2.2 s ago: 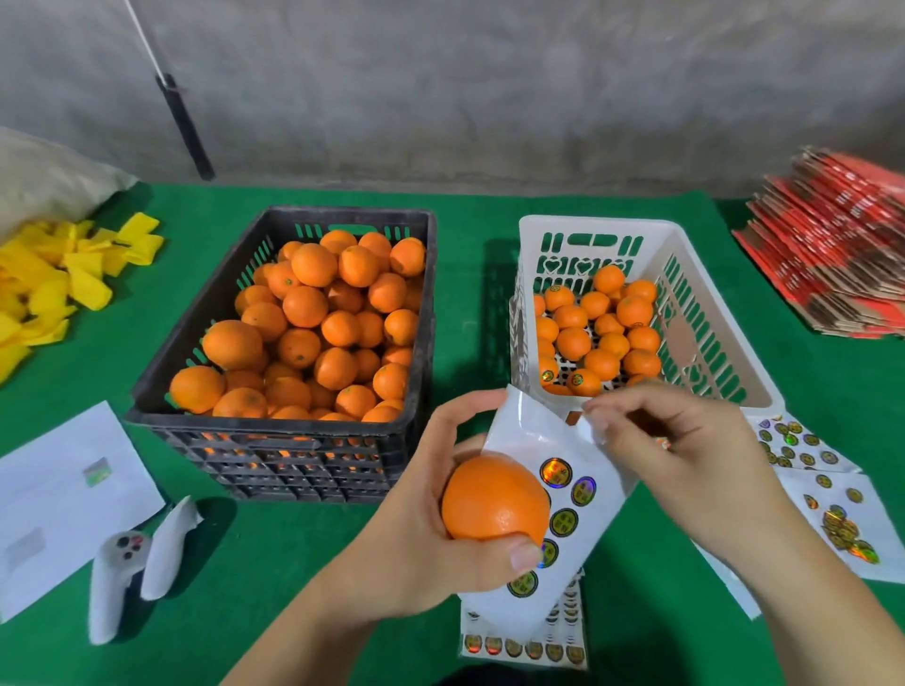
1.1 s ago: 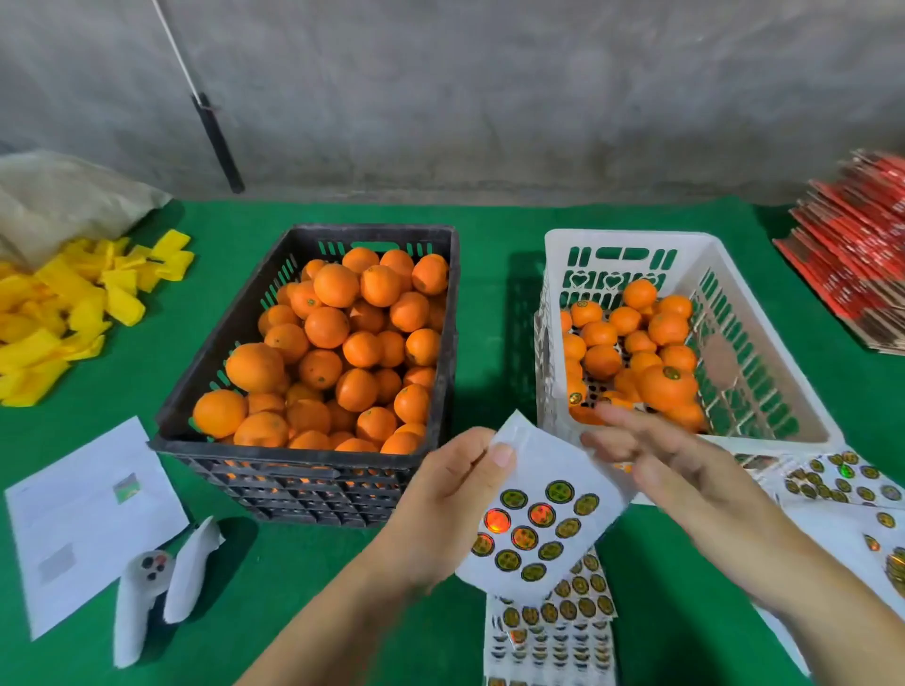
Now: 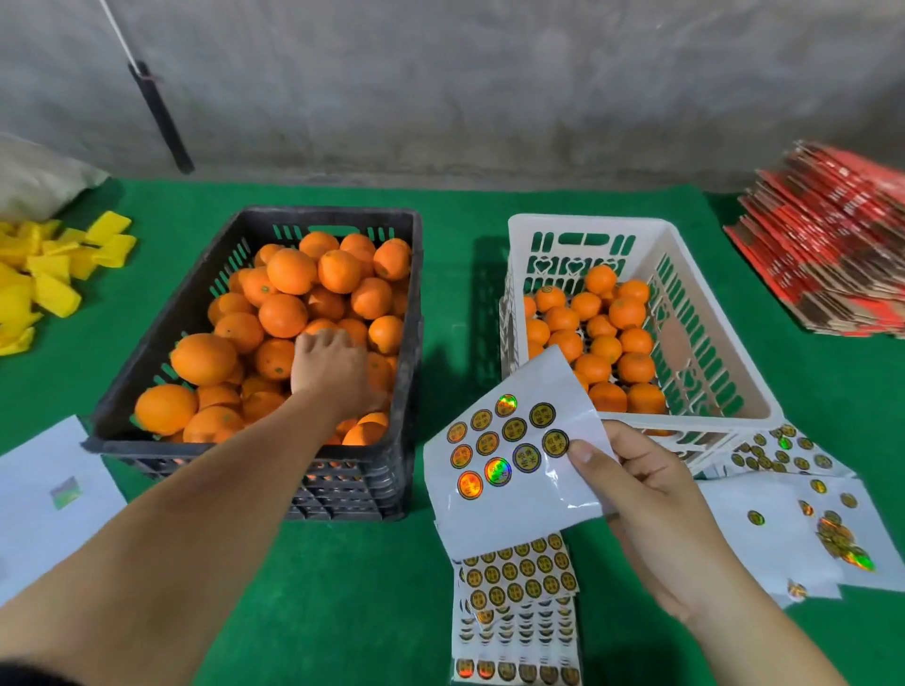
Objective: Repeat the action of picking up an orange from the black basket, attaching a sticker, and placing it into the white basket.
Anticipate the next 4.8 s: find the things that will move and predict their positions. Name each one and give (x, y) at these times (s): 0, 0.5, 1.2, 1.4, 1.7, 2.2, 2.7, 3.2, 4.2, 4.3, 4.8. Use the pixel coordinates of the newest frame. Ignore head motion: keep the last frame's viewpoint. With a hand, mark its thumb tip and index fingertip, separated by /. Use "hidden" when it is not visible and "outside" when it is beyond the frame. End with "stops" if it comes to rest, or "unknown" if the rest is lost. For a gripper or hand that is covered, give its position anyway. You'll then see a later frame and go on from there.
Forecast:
white sheet of round holographic stickers: (512, 455) (508, 467) (565, 574) (574, 587) (551, 554) (548, 564) (498, 423) (517, 405) (551, 465) (565, 493) (596, 626)
orange: (368, 376) (408, 486) (477, 595) (474, 598) (482, 581) (524, 514) hidden hidden hidden hidden hidden
orange: (320, 331) (320, 331) (320, 331) (320, 331) (320, 331) (320, 331) (320, 331) (316, 334) (436, 489) (464, 524) (508, 632)
left hand: (388, 392)/(359, 363) (440, 495)/(460, 442) (521, 618)/(468, 472) (524, 624)/(468, 466) (544, 615)/(485, 474) (519, 562)/(471, 398) (453, 410)/(457, 340) (328, 359)/(341, 310) (493, 516)/(459, 445) (512, 563)/(478, 466) (563, 664)/(532, 520)
right hand: (579, 448)/(557, 422) (563, 463)/(545, 414) (542, 503)/(524, 455) (556, 496)/(547, 477) (538, 521)/(517, 501) (533, 569)/(550, 442) (550, 436)/(521, 421) (565, 436)/(545, 410) (600, 453)/(635, 392) (568, 494)/(562, 431) (586, 509)/(570, 514)

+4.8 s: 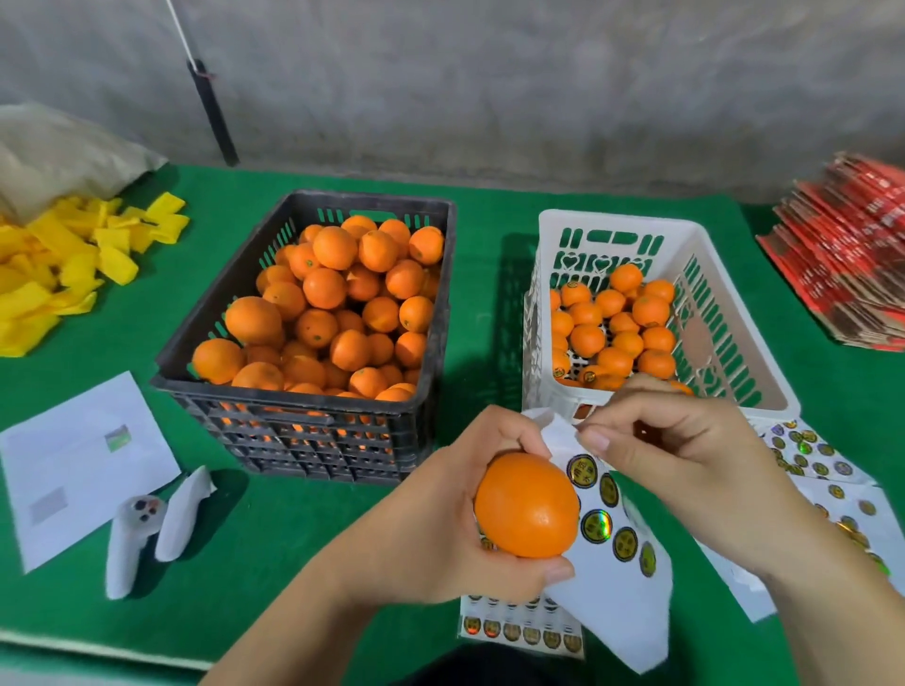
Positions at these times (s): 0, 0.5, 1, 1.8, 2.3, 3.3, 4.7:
white sheet of round holographic stickers: (601, 535) (593, 556) (622, 489) (536, 411) (560, 402) (586, 528) (571, 540)
orange: (526, 505) (521, 487) (557, 447) hidden hidden hidden hidden
orange: hidden hidden hidden (391, 391) (389, 353) (515, 500) (601, 419)
left hand: (570, 563)/(549, 448) (564, 531)/(547, 442) (507, 394)/(552, 402) (400, 400)/(404, 384) (408, 332)/(403, 317) (555, 539)/(508, 400) (539, 428)/(566, 416)
right hand: (598, 438)/(583, 444) (558, 484)/(536, 441) (558, 526)/(555, 401) (575, 421)/(556, 403) (597, 408)/(583, 382) (556, 456)/(535, 444) (585, 457)/(616, 324)

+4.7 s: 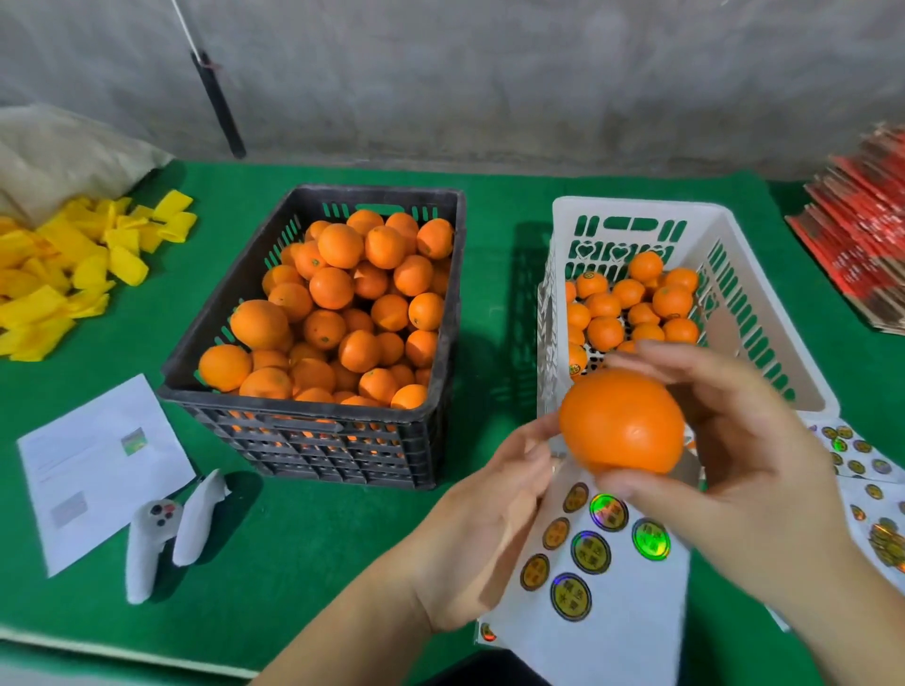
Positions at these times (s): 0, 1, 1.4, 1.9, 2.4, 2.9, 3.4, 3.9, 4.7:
white sheet of round holographic stickers: (594, 566) (523, 419) (539, 418) (547, 430) (589, 519) (603, 532) (622, 509) (606, 360) (662, 383)
orange: (622, 423) (619, 279) stops
orange: (359, 351) (359, 351) (357, 351) (482, 417) (542, 509) (569, 553) (720, 456) hidden hidden
left hand: (557, 445)/(586, 429) (477, 341)/(487, 310) (372, 354)/(370, 316) (498, 444)/(509, 402) (558, 564)/(518, 418) (596, 590)/(546, 443) (560, 460)/(586, 445) (493, 344)/(495, 306) (403, 350)/(373, 312)
right hand: (612, 494)/(646, 341) (583, 400)/(569, 398) (602, 397)/(587, 390) (600, 403)/(613, 338) (574, 465)/(564, 432) (605, 523)/(574, 492) (683, 525)/(695, 385) (651, 390)/(621, 386) (693, 412)/(667, 385)

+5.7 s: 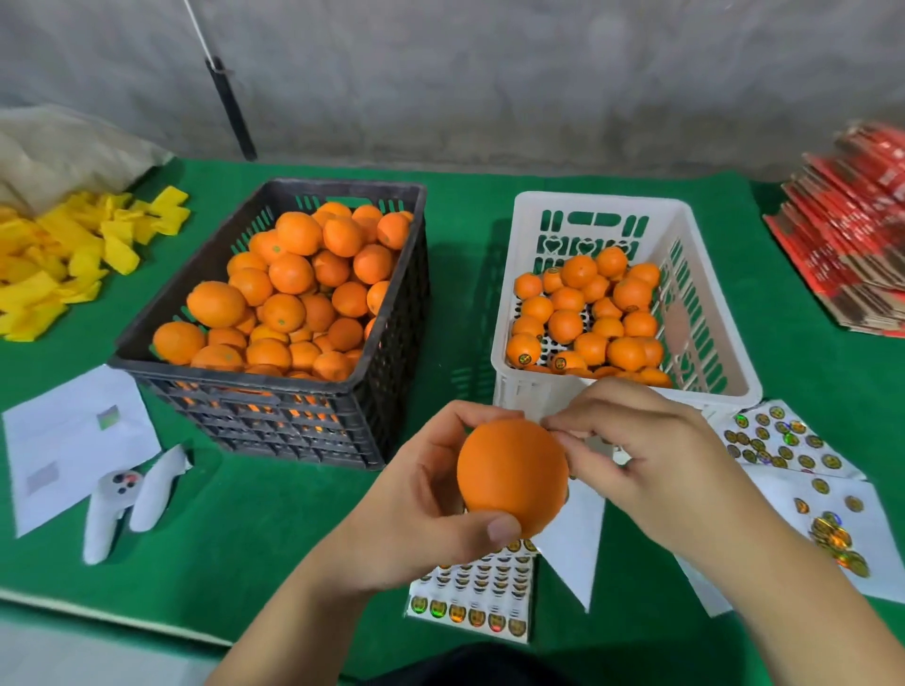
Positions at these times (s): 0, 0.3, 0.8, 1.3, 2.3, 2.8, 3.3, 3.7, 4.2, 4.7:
white sheet of round holographic stickers: (570, 523) (581, 515) (586, 505) (497, 403) (494, 354) (514, 370) (470, 384) (458, 388) (445, 384) (464, 379)
orange: (512, 474) (520, 473) (524, 469) (451, 421) hidden hidden hidden hidden hidden hidden
orange: hidden hidden hidden hidden hidden (347, 338) (368, 401) (383, 421) (395, 425) (408, 432)
left hand: (532, 498)/(517, 418) (533, 511)/(511, 406) (524, 510)/(506, 390) (452, 438)/(457, 363) (365, 316)/(377, 313) (359, 350)/(335, 343) (355, 375)/(416, 374) (382, 430)/(419, 388) (399, 433)/(439, 378) (417, 435)/(423, 352)
right hand: (555, 443)/(546, 426) (549, 443)/(536, 433) (558, 418)/(553, 432) (456, 485)/(473, 381) (495, 383)/(487, 364) (515, 398)/(512, 376) (492, 412)/(538, 363) (445, 439)/(458, 411) (462, 431)/(478, 404) (486, 381)/(471, 381)

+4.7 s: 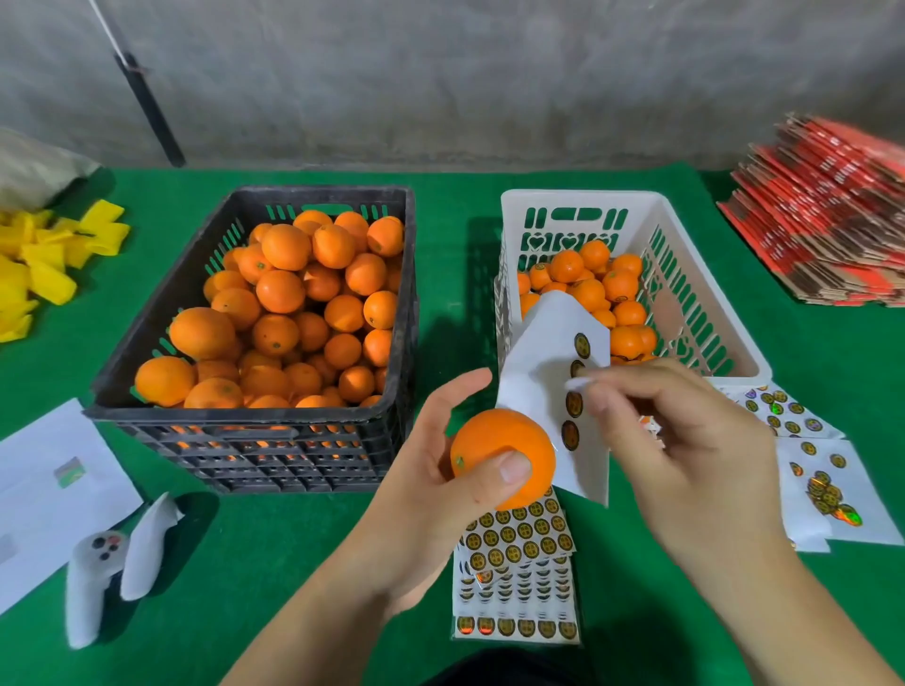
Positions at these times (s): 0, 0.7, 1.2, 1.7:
white sheet of round holographic stickers: (559, 396) (497, 372) (546, 340) (547, 352)
orange: (502, 458) (551, 386) hidden hidden
left hand: (533, 463)/(490, 369) (484, 404)/(504, 387) (441, 330)/(463, 334) (352, 395)/(348, 385)
right hand: (583, 395)/(568, 398) (545, 443)/(562, 330) (561, 392)/(545, 368) (562, 405)/(544, 373)

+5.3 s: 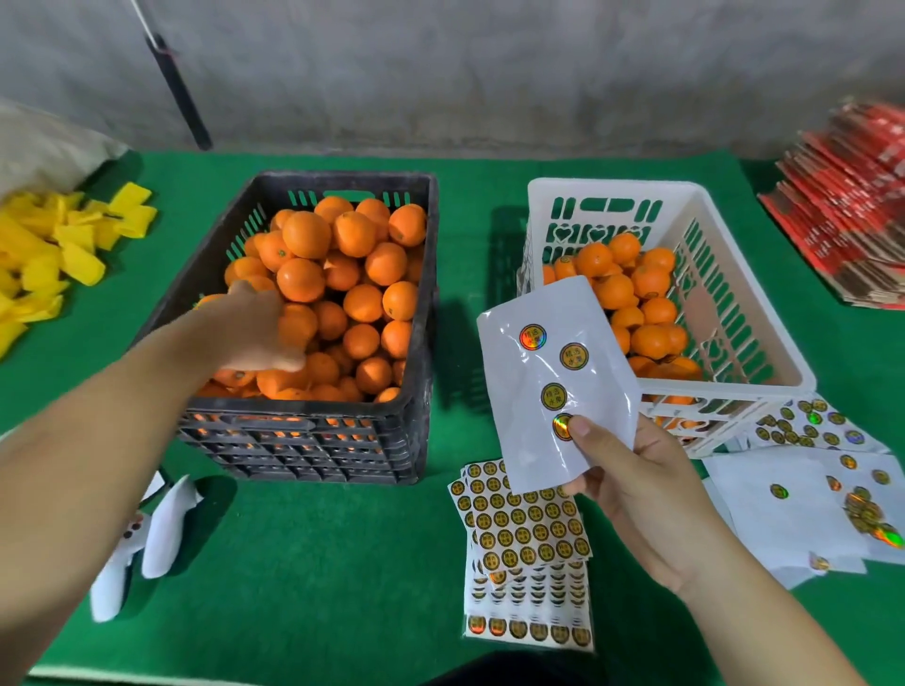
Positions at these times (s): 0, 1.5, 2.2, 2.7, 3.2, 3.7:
white sheet of round holographic stickers: (557, 382) (560, 440) (539, 430) (461, 361) (461, 322) (494, 349)
orange: (287, 328) (487, 472) (605, 358) hidden hidden hidden
left hand: (297, 362)/(277, 327) (513, 459)/(529, 423) (433, 394)/(464, 409) (391, 269)/(410, 306) (404, 243)/(421, 279) (308, 333)/(322, 275)
right hand: (580, 423)/(562, 391) (553, 453)/(532, 428) (564, 404)/(613, 295) (518, 376)/(483, 355) (456, 371)/(460, 327) (516, 377)/(490, 363)

